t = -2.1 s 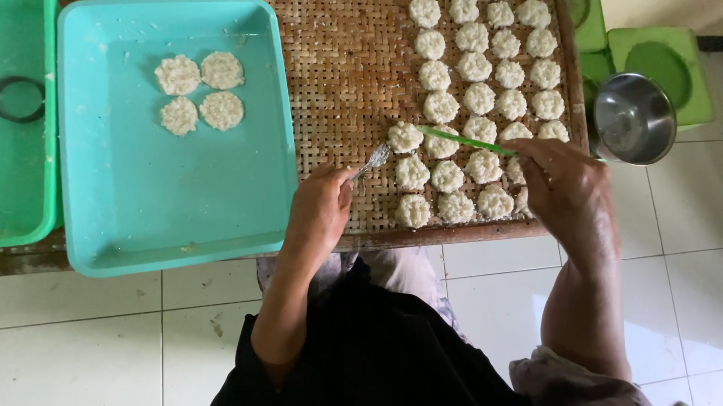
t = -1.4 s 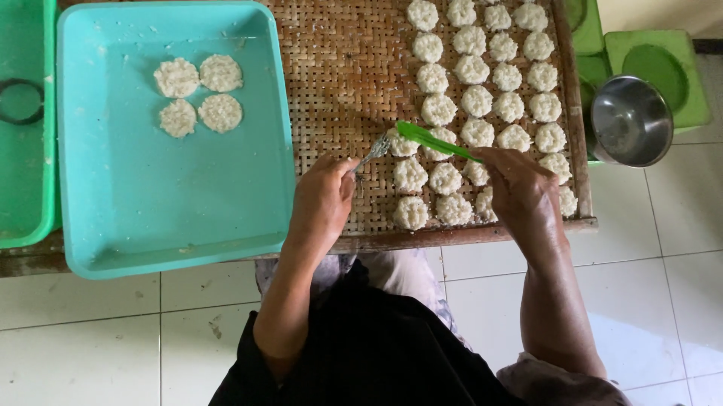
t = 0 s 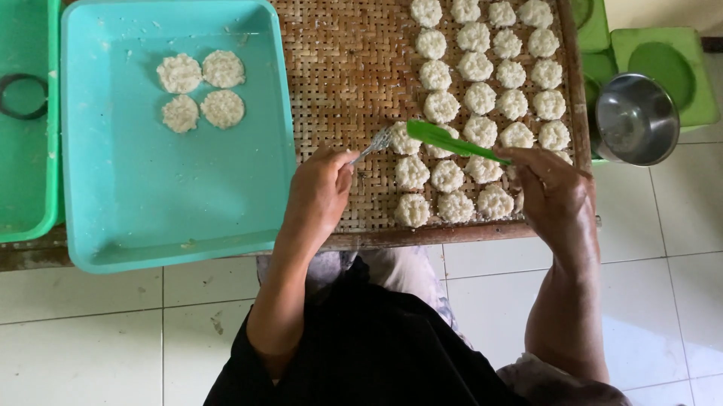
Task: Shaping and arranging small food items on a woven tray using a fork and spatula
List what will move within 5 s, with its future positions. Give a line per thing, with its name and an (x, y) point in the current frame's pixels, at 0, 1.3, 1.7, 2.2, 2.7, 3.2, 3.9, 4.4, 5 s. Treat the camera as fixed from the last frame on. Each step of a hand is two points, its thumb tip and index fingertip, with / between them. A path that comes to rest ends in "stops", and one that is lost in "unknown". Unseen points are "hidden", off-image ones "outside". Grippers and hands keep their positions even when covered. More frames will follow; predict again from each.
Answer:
small metal fork: (372, 148) (375, 158) (375, 162) (375, 159) (373, 158) (371, 159) (373, 158) (381, 162) (362, 157)
green spatula: (452, 143) (445, 151) (443, 151) (439, 140) (432, 134) (434, 147) (438, 153) (457, 150) (450, 154)
left hand: (346, 171)/(354, 152) (350, 180)/(359, 164) (351, 183)/(360, 168) (352, 181)/(360, 167) (346, 181)/(355, 167) (349, 181)/(356, 167) (349, 182)/(356, 166) (356, 182)/(365, 167) (338, 185)/(346, 165)
right hand: (520, 161)/(503, 151) (503, 171)/(484, 162) (507, 169)/(486, 160) (506, 161)/(485, 152) (489, 149)/(468, 142) (495, 161)/(476, 154) (498, 169)/(479, 160) (524, 172)/(502, 162) (515, 159)/(500, 154)

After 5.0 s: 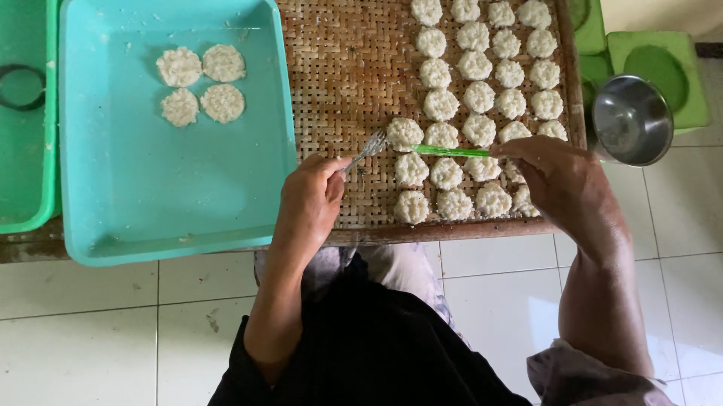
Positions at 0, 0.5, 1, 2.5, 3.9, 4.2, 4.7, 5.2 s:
small metal fork: (365, 152) (359, 154) (355, 154) (333, 148) (353, 155) (352, 154) (355, 153) (361, 152)
green spatula: (452, 151) (442, 152) (422, 141) (422, 103) (452, 129) (448, 131) (452, 128) (449, 133)
left hand: (340, 181)/(349, 160) (337, 182)/(344, 162) (331, 186)/(337, 164) (314, 181)/(318, 157) (329, 187)/(335, 164) (327, 188)/(333, 165) (333, 183)/(339, 162) (335, 185)/(343, 164)
right hand: (515, 157)/(501, 152) (506, 153)/(492, 151) (480, 142)/(469, 142) (476, 102)/(462, 102) (502, 126)/(486, 132) (495, 131)/(479, 125) (489, 130)/(478, 119) (493, 126)/(489, 119)

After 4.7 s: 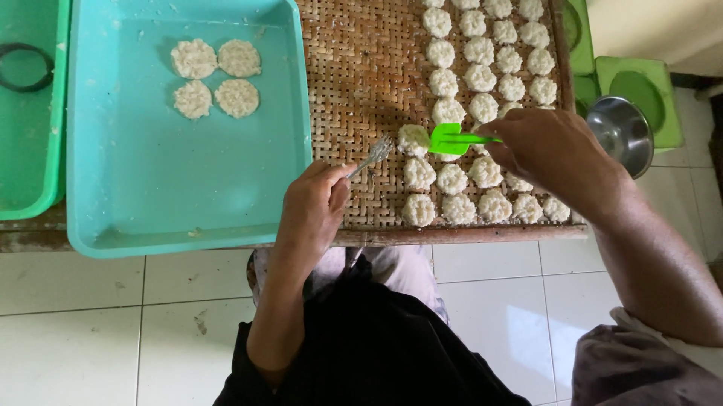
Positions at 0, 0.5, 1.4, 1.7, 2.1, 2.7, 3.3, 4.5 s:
small metal fork: (371, 158) (376, 157) (368, 162) (371, 166) (387, 172) (397, 164) (384, 166) (395, 163)
green spatula: (461, 139) (460, 144) (433, 150) (443, 146) (448, 147) (449, 148) (441, 150) (448, 155)
left hand: (347, 187)/(354, 166) (350, 189)/(358, 168) (343, 191)/(352, 168) (345, 193)/(354, 174) (361, 196)/(370, 177) (371, 185)/(379, 172) (361, 188)/(368, 175) (371, 181)/(375, 168)
right hand: (497, 142)/(486, 132) (504, 138)/(498, 132) (470, 139)/(492, 161) (492, 144)/(485, 140) (497, 156)/(489, 152) (488, 167)/(478, 161) (479, 170)/(469, 162) (484, 180)/(473, 171)

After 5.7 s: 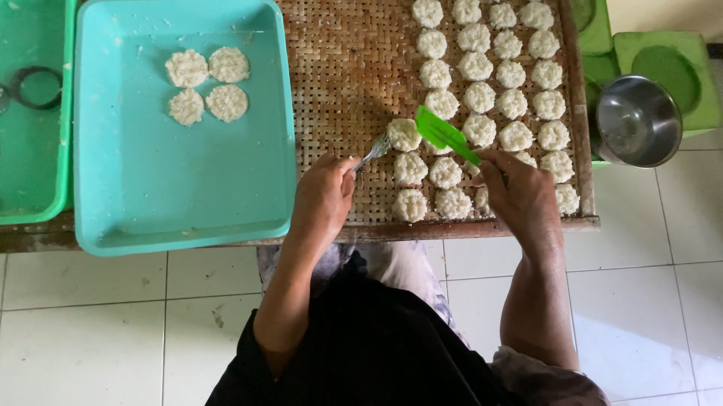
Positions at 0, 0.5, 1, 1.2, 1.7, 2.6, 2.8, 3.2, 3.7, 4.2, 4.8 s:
small metal fork: (372, 153) (343, 145) (339, 145) (338, 142) (357, 152) (241, 180) (167, 198) (116, 183) (134, 166) stops
green spatula: (448, 135) (415, 110) (409, 110) (407, 111) (427, 118) (383, 168) (327, 176) (220, 173) (240, 69) stops
left hand: (348, 176)/(356, 162) (318, 169)/(327, 153) (315, 170)/(325, 152) (318, 172)/(323, 152) (332, 175)/(342, 158) (237, 218)/(238, 196) (167, 238)/(166, 215) (125, 222)/(121, 204) (150, 207)/(135, 188) (135, 200)/(134, 186) (138, 197)/(134, 183)
right hand: (488, 161)/(477, 154) (456, 126)/(453, 116) (445, 104)/(441, 98) (448, 86)/(438, 92) (469, 113)/(463, 120) (433, 185)/(427, 176) (382, 192)/(376, 187) (275, 179)/(261, 176) (278, 65)/(279, 62) (267, 67)/(266, 68) (265, 64)/(260, 67)

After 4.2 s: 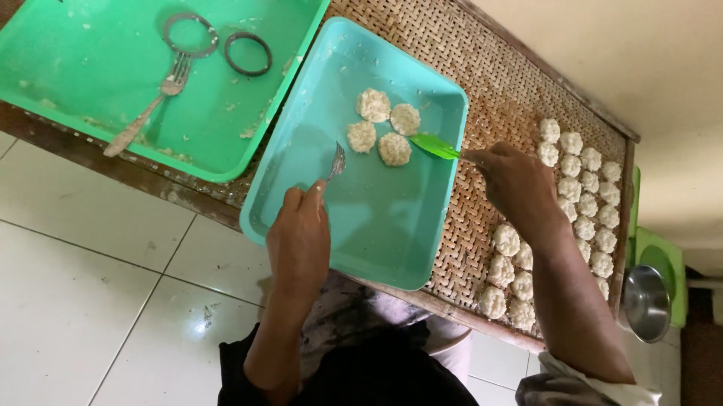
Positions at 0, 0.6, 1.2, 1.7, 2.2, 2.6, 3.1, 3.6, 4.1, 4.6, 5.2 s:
small metal fork: (336, 169) (340, 168) (381, 147) (392, 128) (370, 137) (380, 142) (483, 200) (521, 233) (508, 229) (513, 229) (508, 218)
green spatula: (442, 148) (436, 146) (428, 142) (414, 127) (403, 105) (446, 102) (553, 225) (534, 241) (536, 245) (539, 249) (565, 251)
round white rice cake: (406, 118) (406, 118) (406, 115) (403, 100) (391, 80) (430, 68) (537, 197) (522, 214) (526, 221) (522, 222) (531, 224)
left hand: (317, 196)/(319, 183) (322, 196)/(323, 182) (368, 165)/(369, 158) (373, 148)/(371, 143) (352, 153)/(357, 144) (360, 164)/(365, 152) (456, 216)/(468, 205) (497, 236)/(506, 230) (482, 234)/(491, 227) (487, 231)/(497, 228) (487, 223)/(492, 217)
right hand: (478, 162)/(469, 159) (469, 156)/(456, 152) (465, 161)/(445, 151) (442, 156)/(422, 145) (419, 134)/(413, 115) (458, 143)/(455, 116) (569, 259)/(566, 241) (538, 267)/(536, 254) (543, 272)/(541, 261) (548, 279)/(544, 268) (586, 286)/(574, 276)

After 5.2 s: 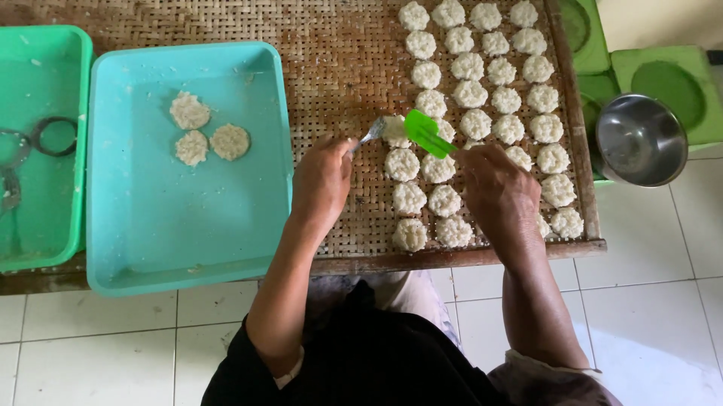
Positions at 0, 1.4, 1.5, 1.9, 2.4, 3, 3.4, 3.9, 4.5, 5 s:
small metal fork: (367, 136) (353, 137) (353, 136) (353, 138) (356, 145) (355, 150) (360, 152) (356, 148) (372, 139) (376, 131)
green spatula: (430, 135) (417, 106) (409, 109) (409, 120) (428, 133) (416, 127) (423, 136) (432, 126) (428, 125) (422, 123)
left hand: (345, 156)/(354, 145) (332, 161)/(338, 146) (330, 161)/(336, 147) (331, 162)/(339, 148) (335, 167)/(341, 153) (334, 172)/(342, 158) (339, 172)/(345, 160) (335, 171)/(341, 156) (353, 160)/(359, 148) (358, 152)/(364, 141)
right hand: (470, 158)/(458, 153) (463, 109)/(439, 99) (458, 110)/(433, 110) (451, 114)/(437, 120) (481, 123)/(465, 118) (465, 123)/(447, 124) (477, 131)/(457, 129) (483, 131)/(469, 130) (473, 132)/(456, 128) (464, 133)/(450, 127)

